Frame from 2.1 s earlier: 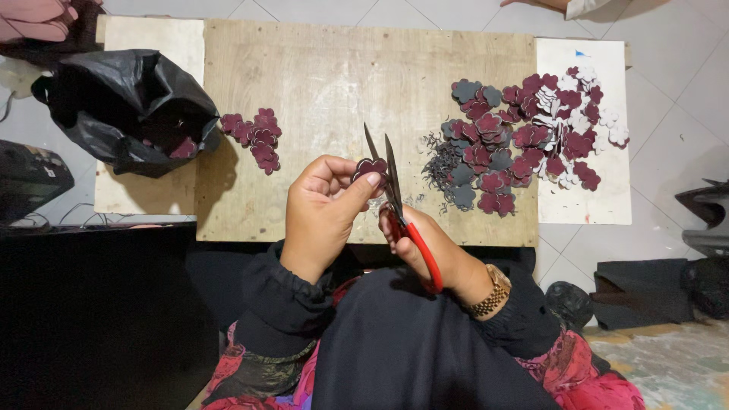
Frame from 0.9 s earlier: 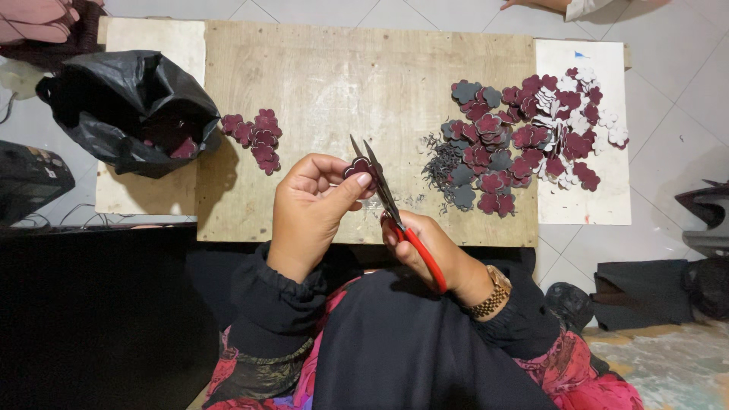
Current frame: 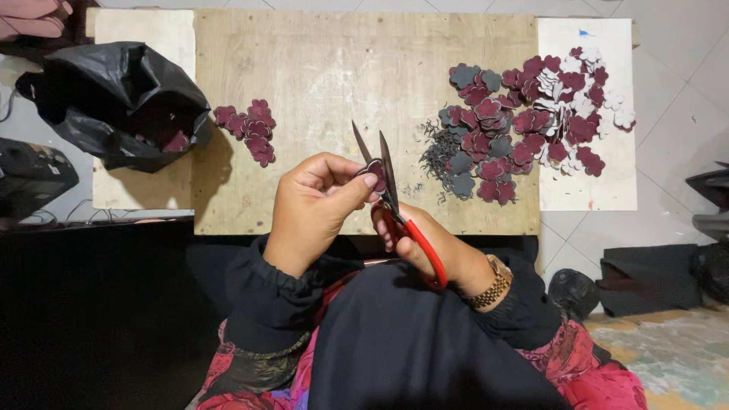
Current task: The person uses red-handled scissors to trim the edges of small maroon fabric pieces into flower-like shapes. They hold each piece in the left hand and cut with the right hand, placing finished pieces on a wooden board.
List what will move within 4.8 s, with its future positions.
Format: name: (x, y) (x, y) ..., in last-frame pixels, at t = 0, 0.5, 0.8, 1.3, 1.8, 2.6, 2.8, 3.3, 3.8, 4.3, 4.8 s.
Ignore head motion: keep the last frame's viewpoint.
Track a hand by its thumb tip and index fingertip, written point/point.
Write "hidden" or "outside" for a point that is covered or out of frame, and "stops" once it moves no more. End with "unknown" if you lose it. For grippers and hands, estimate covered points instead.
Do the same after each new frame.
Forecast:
maroon fabric flower piece: (372, 174) (379, 180) (380, 180) (378, 177) (378, 178) (366, 172) (364, 172) (358, 170) (348, 163) (360, 160) (376, 160)
left hand: (371, 173)/(366, 168) (376, 189)/(372, 180) (375, 186)/(375, 185) (374, 179)/(374, 185) (374, 179)/(370, 185) (361, 170)/(360, 168) (360, 170)/(360, 169) (353, 165)/(353, 162) (345, 165)/(348, 154) (360, 165)/(351, 152) (376, 165)/(363, 156)
right hand: (403, 242)/(379, 230) (407, 243)/(373, 223) (403, 240)/(373, 223) (406, 236)/(376, 224) (401, 231)/(381, 224) (398, 225)/(388, 225) (395, 225)/(388, 227) (389, 215)/(388, 227) (388, 232)/(376, 215) (393, 237)/(371, 210) (403, 234)/(382, 213)

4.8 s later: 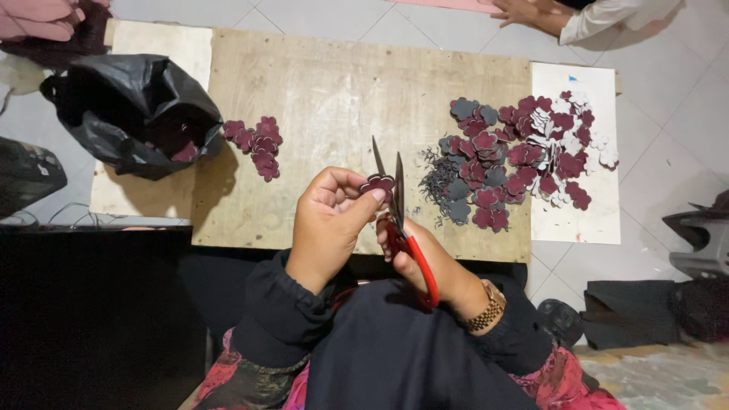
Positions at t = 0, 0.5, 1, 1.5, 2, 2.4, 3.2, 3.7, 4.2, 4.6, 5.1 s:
maroon fabric flower piece: (378, 189) (374, 190) (371, 193) (377, 200) (386, 207) (386, 210) (386, 200) (379, 197) (372, 193) stops
left hand: (377, 194)/(366, 184) (372, 194)/(361, 179) (366, 197)/(352, 173) (373, 205)/(363, 186) (378, 209)/(376, 208) (384, 213)/(378, 216) (381, 200)/(380, 201) (371, 196)/(371, 194) (367, 192)/(364, 186) (364, 191)/(369, 176) (370, 196)/(359, 176)
right hand: (401, 263)/(379, 240) (406, 258)/(383, 244) (405, 264)/(395, 259) (407, 266)/(379, 250) (417, 270)/(380, 250) (413, 264)/(381, 248) (409, 255)/(381, 235) (405, 252)/(391, 248) (398, 245)/(394, 253) (403, 246)/(393, 247) (394, 269)/(381, 250)

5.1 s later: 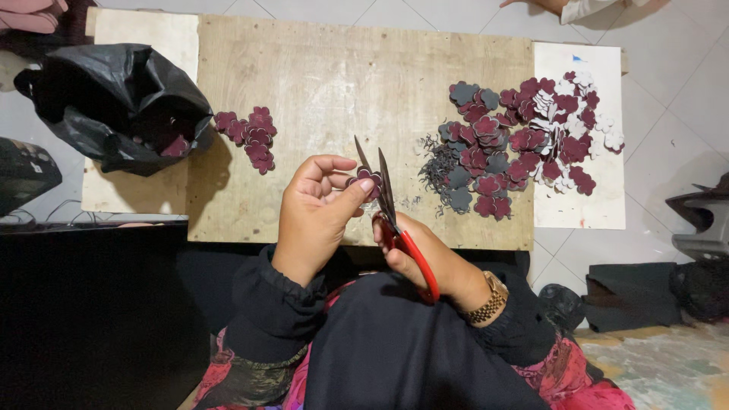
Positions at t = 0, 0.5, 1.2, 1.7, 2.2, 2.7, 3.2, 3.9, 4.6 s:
maroon fabric flower piece: (366, 183) (366, 183) (360, 180) (365, 189) (375, 195) (380, 196) (378, 201) stops
left hand: (365, 185)/(353, 164) (363, 185)/(349, 164) (360, 184)/(340, 154) (362, 191)/(340, 157) (369, 197)/(358, 174) (374, 196)/(372, 191) (374, 196)/(370, 191) (370, 196)/(367, 195) (366, 187)/(367, 184)
right hand: (391, 258)/(378, 239) (394, 252)/(377, 237) (401, 253)/(397, 250) (403, 260)/(382, 244) (406, 260)/(377, 244) (412, 256)/(375, 239) (408, 256)/(379, 239) (402, 252)/(379, 240) (403, 247)/(392, 245)

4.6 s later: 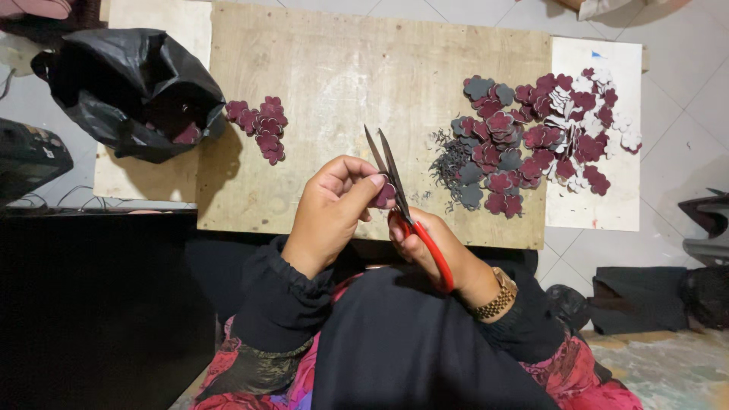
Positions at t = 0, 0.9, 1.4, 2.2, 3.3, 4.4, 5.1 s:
maroon fabric flower piece: (382, 192) (367, 180) (368, 178) (362, 174) (365, 184) (382, 186) (377, 162)
left hand: (375, 180)/(376, 178) (373, 182)/(363, 158) (375, 182)/(362, 166) (365, 177)/(347, 154) (364, 188)/(342, 165) (379, 187)/(377, 175) (365, 168)/(366, 144)
right hand: (410, 242)/(398, 239) (404, 247)/(392, 236) (404, 244)/(397, 240) (400, 245)/(399, 246) (401, 255)/(400, 250) (410, 257)/(382, 234) (416, 240)/(385, 217)

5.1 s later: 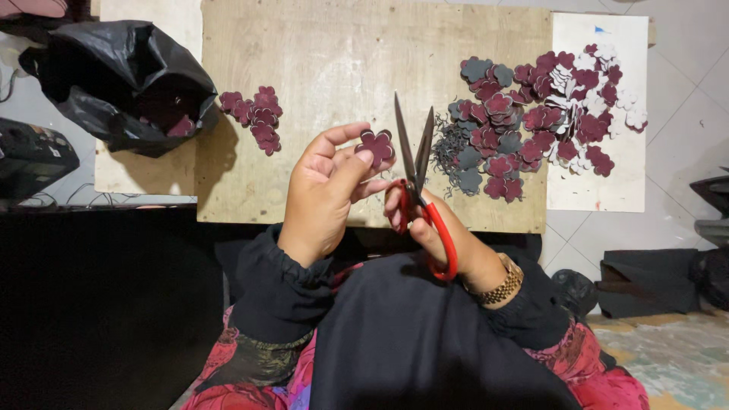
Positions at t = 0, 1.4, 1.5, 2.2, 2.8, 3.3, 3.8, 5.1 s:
red-handled scissors: (416, 196) (420, 189) (420, 191) (468, 193) (550, 198) (549, 204) (543, 204) (535, 197)
maroon fabric flower piece: (375, 148) (300, 120) (281, 121) (277, 114) (273, 108) stops
maroon fabric flower piece: hidden hidden hidden hidden hidden hidden (456, 159) (456, 140)
left hand: (363, 156)/(364, 130) (298, 123)/(280, 107) (288, 109)/(248, 89) (324, 117)/(249, 72) (459, 167)/(457, 143) (462, 173)/(465, 148) (446, 180)/(448, 171) (446, 157)/(456, 143)
right hand: (417, 227)/(387, 204) (397, 221)/(400, 208) (398, 224)/(401, 211) (439, 217)/(442, 209) (519, 198)/(507, 197) (516, 204)/(505, 206) (511, 202)/(501, 205) (502, 199)/(489, 205)

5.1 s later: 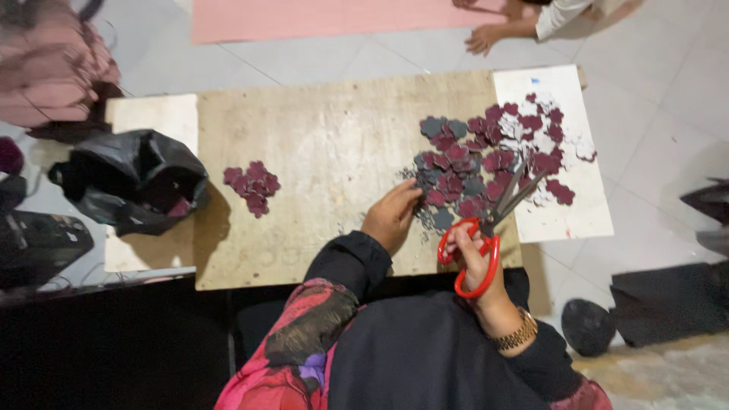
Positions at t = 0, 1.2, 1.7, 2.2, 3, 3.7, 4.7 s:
red-handled scissors: (489, 225) (477, 224) (475, 225) (474, 224) (471, 223) (456, 184) (418, 219)
maroon fabric flower piece: (417, 189) (421, 204) (421, 204) (422, 203) (419, 204) (387, 189) (360, 207)
left hand: (412, 203)/(418, 191) (416, 203)/(418, 198) (416, 204)/(417, 198) (416, 202)/(417, 198) (414, 201)/(413, 196) (375, 192)/(372, 184) (350, 209)/(344, 200)
right hand: (462, 231)/(454, 237) (449, 230)/(444, 236) (447, 230)/(442, 238) (448, 229)/(443, 239) (446, 229)/(440, 240) (405, 214)/(414, 196) (388, 255)/(388, 231)

